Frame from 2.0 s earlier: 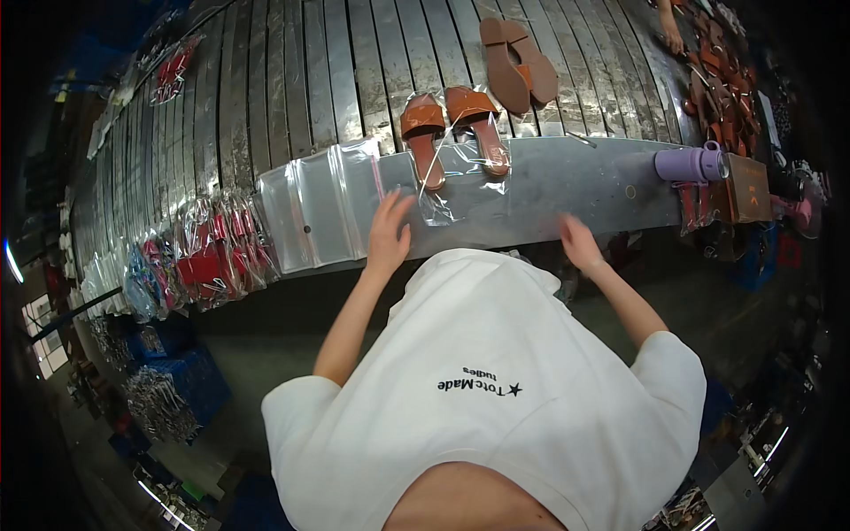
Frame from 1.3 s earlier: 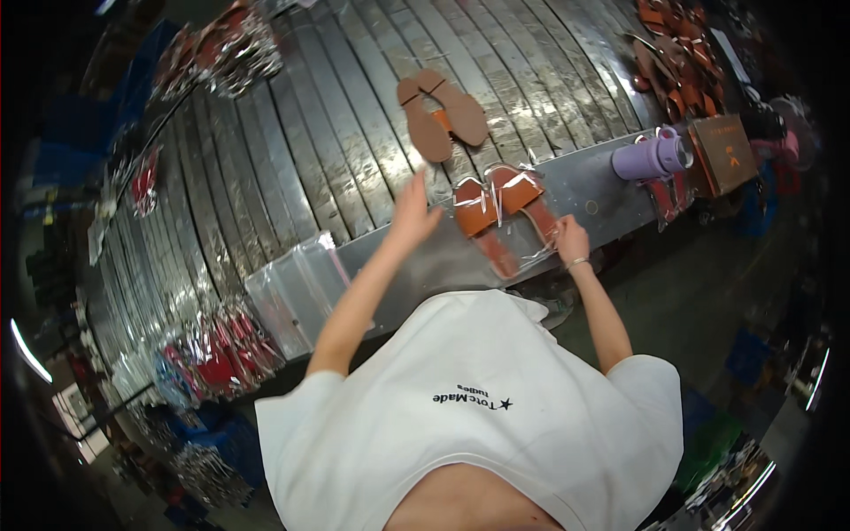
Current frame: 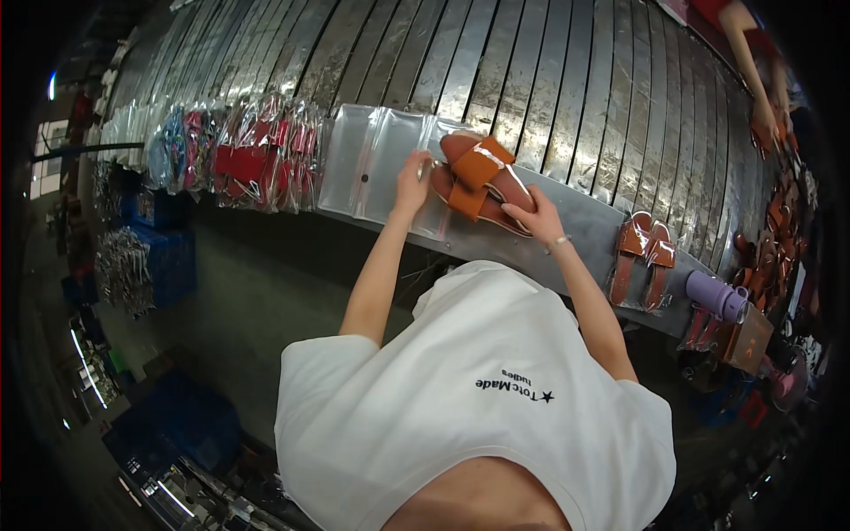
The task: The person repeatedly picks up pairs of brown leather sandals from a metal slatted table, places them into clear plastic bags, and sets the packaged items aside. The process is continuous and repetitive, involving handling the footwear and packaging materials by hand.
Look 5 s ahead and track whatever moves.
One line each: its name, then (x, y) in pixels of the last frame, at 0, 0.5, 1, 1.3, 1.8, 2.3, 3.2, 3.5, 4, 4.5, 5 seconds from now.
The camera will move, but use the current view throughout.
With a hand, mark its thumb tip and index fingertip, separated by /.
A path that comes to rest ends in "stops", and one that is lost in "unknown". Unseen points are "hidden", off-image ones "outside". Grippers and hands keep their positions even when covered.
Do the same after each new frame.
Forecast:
pair of brown sandals: (481, 182) (461, 177) (571, 122) (559, 183) (561, 171) (561, 171) (555, 187) (680, 220) (761, 257) (697, 301) (646, 267)
clear plastic bag: (402, 173) (418, 147) (575, 130) (555, 190) (557, 183) (554, 185) (544, 190) (670, 220) (767, 260) (696, 299) (642, 266)
left hand: (429, 161)/(428, 153) (452, 172)/(450, 164) (540, 230)/(541, 197) (531, 236)/(533, 220) (500, 217)/(508, 227) (490, 218)/(497, 227) (509, 166)/(506, 186) (655, 214)/(633, 194) (752, 230)/(744, 228) (723, 287)/(751, 270) (638, 223)/(639, 212)
right hand: (507, 206)/(521, 195) (477, 202)/(488, 192) (576, 165)/(586, 171) (550, 223)/(580, 206) (505, 240)/(510, 235) (497, 246)/(504, 241) (557, 230)/(555, 226) (632, 260)/(684, 224) (661, 329)/(670, 319) (689, 303)/(699, 302) (660, 276)/(654, 287)

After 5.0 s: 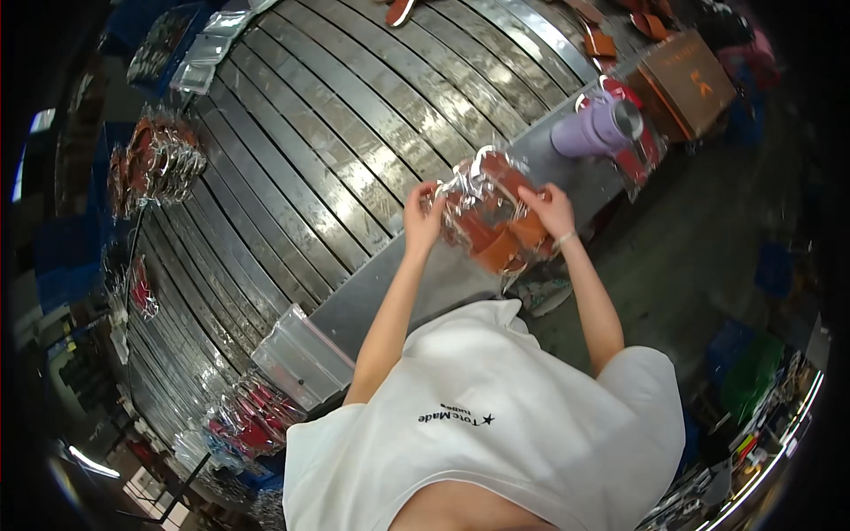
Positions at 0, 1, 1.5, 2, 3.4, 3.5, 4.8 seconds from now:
pair of brown sandals: (400, 8) (342, 141) (382, 261) (300, 316) (304, 283) (308, 289) (336, 284)
clear plastic bag: hidden hidden hidden (301, 375) (309, 288) (321, 289) (354, 301)
left hand: (443, 198)/(434, 187) (342, 183)/(346, 178) (371, 323)/(353, 296) (318, 347)/(308, 336) (375, 338)/(373, 327) (379, 334)/(373, 321) (356, 352)/(368, 346)
right hand: (522, 192)/(538, 196) (356, 185)/(352, 179) (406, 234)/(407, 214) (327, 326)/(326, 308) (316, 285)/(325, 275) (327, 288)/(336, 276) (411, 353)/(416, 346)

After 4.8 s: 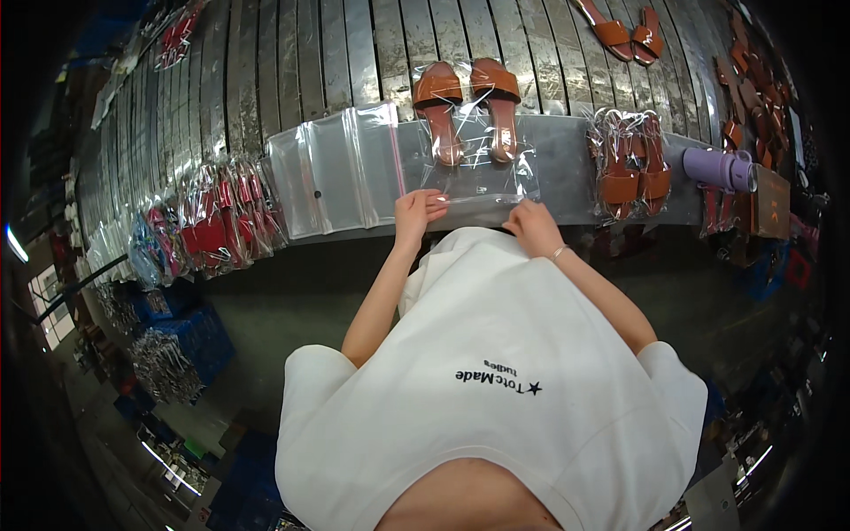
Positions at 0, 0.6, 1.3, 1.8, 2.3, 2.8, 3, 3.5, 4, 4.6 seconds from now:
pair of brown sandals: (467, 109) (467, 109) (577, 114) (617, 171) (643, 161) stops
clear plastic bag: (474, 135) (471, 131) (573, 120) (614, 171) (641, 162) stops
pair of brown sandals: (624, 32) (624, 32) (624, 32) (624, 32) (620, 38) (489, 127) (465, 117) (431, 148) (402, 149) (486, 44)
clear plastic bag: hidden hidden hidden hidden hidden (378, 165) (378, 165) (371, 163) (360, 152) (468, 16)
left hand: (424, 191)/(440, 193) (403, 191)/(410, 185) (532, 163)/(536, 164) (596, 54)/(590, 30) (619, 68)/(613, 53) (453, 120)/(430, 112) (454, 115)/(437, 107) (351, 152)/(350, 149) (383, 142)/(380, 130) (445, 104)/(450, 76)
right hand: (492, 224)/(500, 221) (597, 275)/(597, 268) (628, 157)/(618, 166) (654, 186)/(656, 202) (604, 145)/(627, 124) (515, 158)/(518, 165) (483, 140)/(489, 139) (453, 168)/(470, 147) (417, 167)/(428, 147) (523, 82)/(525, 72)

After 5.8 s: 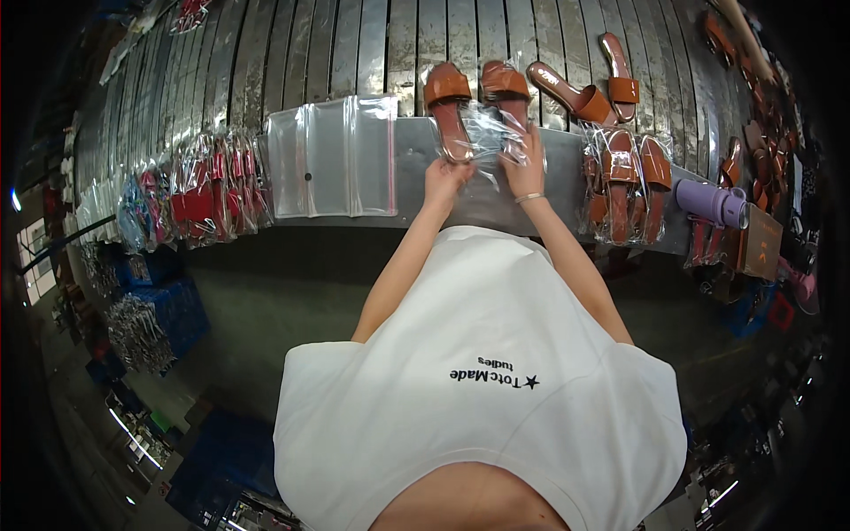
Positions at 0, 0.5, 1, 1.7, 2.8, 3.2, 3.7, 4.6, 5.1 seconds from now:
pair of brown sandals: (479, 106) (463, 110) (463, 110) (483, 118) (639, 186) stops
clear plastic bag: (482, 126) (468, 135) (467, 138) (480, 129) (635, 182) stops
pair of brown sandals: (598, 88) (598, 88) (598, 88) (598, 88) (543, 65) (475, 152) (419, 122) (406, 105) (468, 107)
clear plastic bag: hidden hidden hidden hidden hidden (370, 157) (364, 155) (324, 90) (374, 79)
left hand: (463, 171)/(460, 159) (420, 180)/(433, 187) (407, 189)/(420, 195) (427, 119)/(430, 130) (554, 153)/(531, 132) (459, 135)/(428, 131) (357, 131)/(365, 131) (410, 125)/(399, 103) (428, 65)/(423, 48)
right hand: (498, 156)/(512, 133) (510, 235)/(516, 234) (538, 256)/(537, 246) (531, 151)/(522, 156) (607, 155)/(577, 146) (503, 171)/(498, 171) (440, 149)/(450, 142) (430, 133)/(449, 128) (496, 135)/(511, 140)

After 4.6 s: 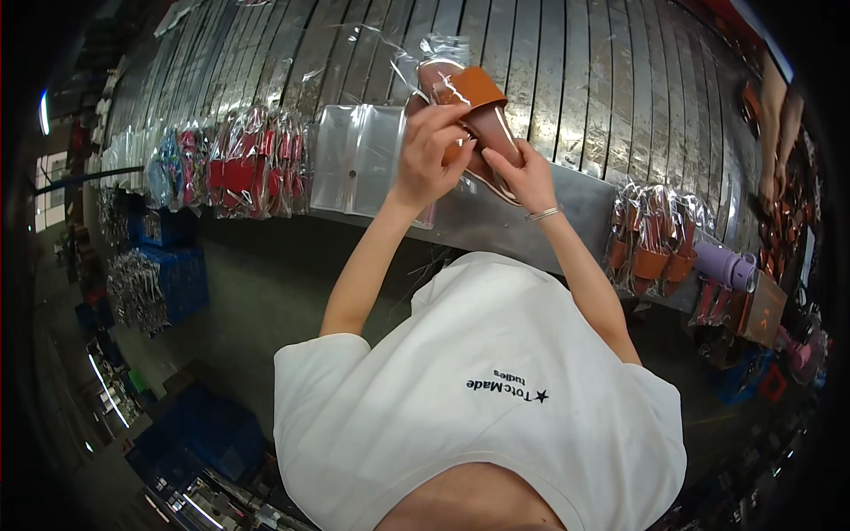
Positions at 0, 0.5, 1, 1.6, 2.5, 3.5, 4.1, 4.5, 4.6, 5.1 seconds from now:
pair of brown sandals: (467, 126) (524, 142) (540, 187) (551, 208) (587, 126) (551, 156) (564, 172) (648, 248) (641, 249) (672, 244)
clear plastic bag: (405, 93) (447, 96) (454, 132) (470, 142) (584, 142) (543, 180) (562, 182) (644, 248) (638, 247) (669, 245)
left hand: (477, 146)/(474, 123) (499, 94)/(497, 77) (511, 142)/(509, 129) (511, 156)/(511, 147) (546, 228)/(545, 191) (477, 204)/(484, 204) (526, 175)/(528, 183) (646, 177)/(643, 177) (663, 134)/(667, 114) (670, 113)/(672, 108)
right hand: (487, 157)/(502, 157) (545, 172)/(556, 179) (555, 212)/(565, 222) (558, 235)/(572, 242) (590, 161)/(588, 172) (581, 331)/(582, 324) (607, 213)/(598, 216) (673, 287)/(667, 295) (668, 283)/(665, 293) (660, 239)/(679, 237)

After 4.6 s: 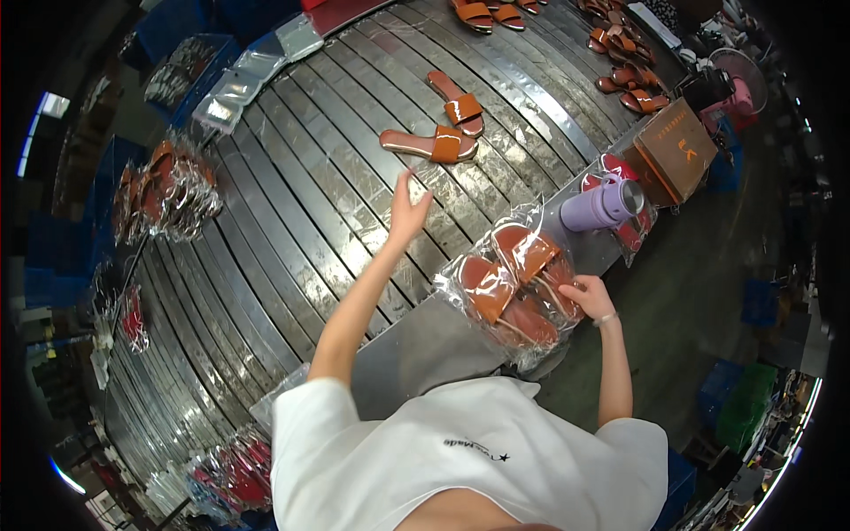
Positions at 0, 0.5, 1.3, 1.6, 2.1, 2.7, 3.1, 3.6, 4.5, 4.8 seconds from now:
pair of brown sandals: (442, 126) (408, 189) (371, 374) (348, 390) (336, 411) (321, 332) (369, 329) (367, 333) (414, 319) (529, 289)
clear plastic bag: hidden hidden (330, 410) (326, 411) (303, 438) (329, 346) (379, 336) (383, 350) (409, 325) (522, 288)
left hand: (429, 192)/(413, 172) (395, 204)/(396, 186) (354, 377)/(352, 370) (319, 406)/(312, 399) (319, 427)/(314, 421) (397, 405)/(383, 387) (392, 377)/(396, 371) (375, 408)/(384, 403) (385, 374)/(374, 362) (434, 129)/(424, 101)
right hand: (563, 288)/(571, 293) (497, 316)/(513, 287) (395, 385)/(401, 371) (368, 393)/(370, 370) (352, 415)/(354, 396) (345, 357)/(355, 345) (402, 355)/(398, 333) (514, 377)/(514, 368) (415, 346)/(419, 309) (571, 261)/(576, 258)

